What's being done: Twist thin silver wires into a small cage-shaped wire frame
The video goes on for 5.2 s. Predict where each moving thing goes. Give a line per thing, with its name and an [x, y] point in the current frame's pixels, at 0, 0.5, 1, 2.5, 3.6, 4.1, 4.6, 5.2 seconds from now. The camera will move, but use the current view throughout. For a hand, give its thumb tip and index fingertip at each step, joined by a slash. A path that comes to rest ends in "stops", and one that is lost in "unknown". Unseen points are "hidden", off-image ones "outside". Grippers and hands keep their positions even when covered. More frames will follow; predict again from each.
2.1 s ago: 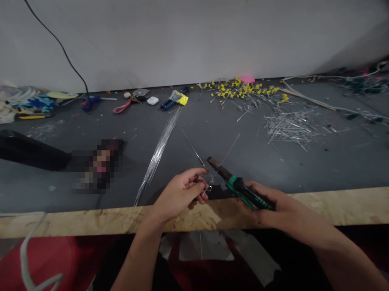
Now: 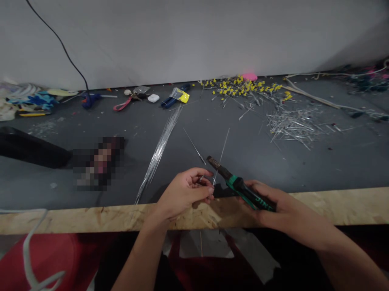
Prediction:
green-handled pliers: [241, 188] [238, 191] [236, 194] [236, 196] [239, 190] [297, 155] [267, 173] [271, 166]
small silver wire cage: [204, 183] [202, 181] [199, 184] [198, 186] [191, 181] [188, 183] [217, 188] [220, 184]
long thin silver wire: [221, 156] [218, 156] [221, 161] [221, 164] [220, 159] [208, 155] [245, 156] [260, 156]
left hand: [215, 188]/[213, 177] [213, 188]/[212, 180] [209, 192]/[210, 188] [208, 194]/[210, 191] [201, 190]/[203, 184] [197, 189]/[197, 181] [225, 198]/[224, 187] [227, 194]/[235, 186]
right hand: [253, 212]/[244, 206] [254, 216]/[232, 196] [255, 221]/[233, 205] [253, 221]/[233, 206] [253, 218]/[233, 192] [284, 164]/[284, 162] [261, 170]/[255, 158] [246, 163]/[243, 166]

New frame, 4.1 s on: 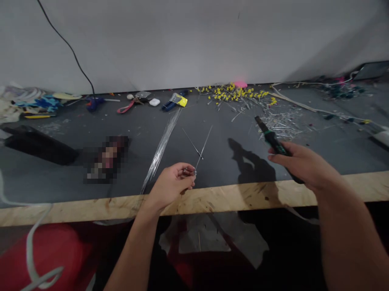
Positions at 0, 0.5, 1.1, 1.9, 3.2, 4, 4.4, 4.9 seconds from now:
green-handled pliers: [278, 148] [254, 163] [256, 157] stops
small silver wire cage: [188, 173] [212, 175] [215, 172] [201, 176] [202, 159] [206, 163] stops
long thin silver wire: [204, 147] [233, 145] [243, 143] hidden [214, 142] stops
short silver wire piece: hidden hidden hidden hidden [216, 158] [213, 171] [212, 171] [211, 168]
left hand: [196, 177]/[195, 172] [219, 182]/[219, 174] [220, 179]/[227, 172] [208, 182]/[210, 174] [200, 158]/[200, 156] [202, 160]/[206, 159] [203, 162]/[206, 153] [206, 164]/[204, 157]
right hand: [267, 155]/[267, 154] [248, 159]/[244, 151] [235, 152]/[232, 154] [215, 152]/[216, 155] [217, 170]/[215, 167] [215, 174]/[214, 175] [214, 173]/[214, 175] [212, 169]/[217, 171]

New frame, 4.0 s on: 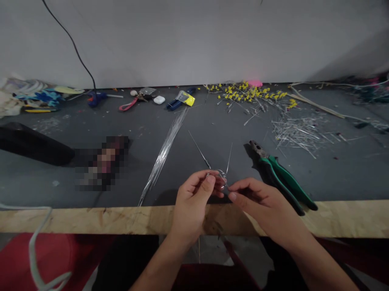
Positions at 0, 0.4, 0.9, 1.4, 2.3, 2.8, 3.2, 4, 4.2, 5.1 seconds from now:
small silver wire cage: [218, 179] [218, 180] [217, 180] [214, 179] [219, 183] [219, 180] [219, 177] [217, 173] stops
short silver wire piece: [226, 188] [224, 189] [223, 185] [221, 183] [215, 178] [222, 185] [220, 181] [216, 180] stops
left hand: [213, 176]/[218, 174] [214, 178]/[218, 166] [217, 180]/[215, 171] [215, 179]/[210, 174] [212, 176]/[213, 175] [213, 177]/[211, 172] [208, 175]/[210, 170] [202, 171]/[205, 172] [209, 175]/[206, 169] [206, 175]/[204, 167]
right hand: [228, 193]/[226, 194] [226, 193]/[226, 194] [225, 187]/[230, 189] [226, 190]/[227, 184] [229, 185]/[230, 182] [229, 187]/[230, 188] [231, 178]/[231, 182] [223, 177]/[224, 177] [224, 176]/[225, 176] [226, 174]/[225, 174]

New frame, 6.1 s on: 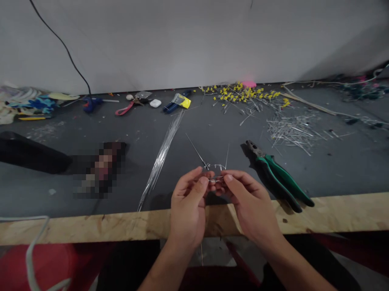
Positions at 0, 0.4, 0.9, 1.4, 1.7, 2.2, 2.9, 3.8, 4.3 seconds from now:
left hand: [204, 179]/[200, 170] [207, 179]/[202, 171] [207, 178]/[205, 173] [208, 178]/[205, 174] [213, 182]/[207, 172] [206, 177]/[205, 174] [203, 175]/[204, 172] stops

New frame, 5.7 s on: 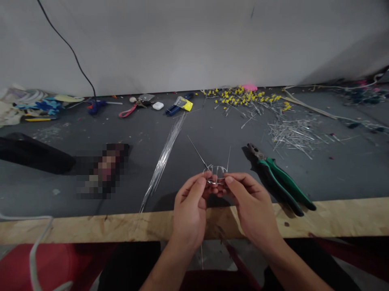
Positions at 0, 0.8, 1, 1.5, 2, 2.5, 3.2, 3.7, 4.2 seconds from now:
small silver wire cage: [216, 175] [215, 176] [215, 176] [212, 174] [210, 176] [218, 182] [222, 192] [229, 203] [230, 199]
short silver wire piece: [215, 182] [215, 183] [216, 183] [220, 178] [215, 185] [220, 188] [228, 195] [228, 193] [230, 198]
left hand: [204, 177]/[209, 174] [207, 178]/[208, 174] [206, 178]/[208, 174] [206, 178]/[206, 174] [203, 177]/[200, 177] [210, 182]/[208, 183] [206, 184]/[209, 187] [218, 197]/[227, 199] [216, 188]/[225, 192]
right hand: [226, 176]/[224, 177] [224, 177]/[222, 176] [227, 177]/[226, 178] [229, 174]/[230, 179] [223, 187]/[222, 187] [229, 188]/[226, 183] [240, 181]/[222, 184] [229, 195]/[227, 189] [234, 187]/[224, 191]

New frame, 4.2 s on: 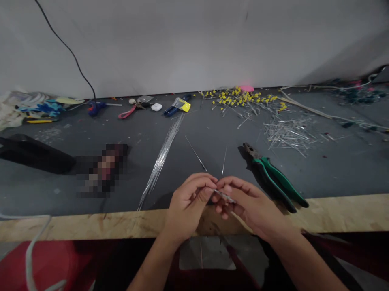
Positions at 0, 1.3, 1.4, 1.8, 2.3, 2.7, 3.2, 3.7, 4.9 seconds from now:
small silver wire cage: [222, 196] [209, 170] stops
short silver wire piece: [222, 195] [213, 177] stops
left hand: [210, 186]/[218, 189] [200, 172]/[202, 175] [201, 173]/[202, 175] [200, 172]/[201, 174] stops
right hand: [226, 183]/[217, 188] [216, 173]/[215, 174] [216, 174]/[214, 174] [220, 172]/[217, 172] stops

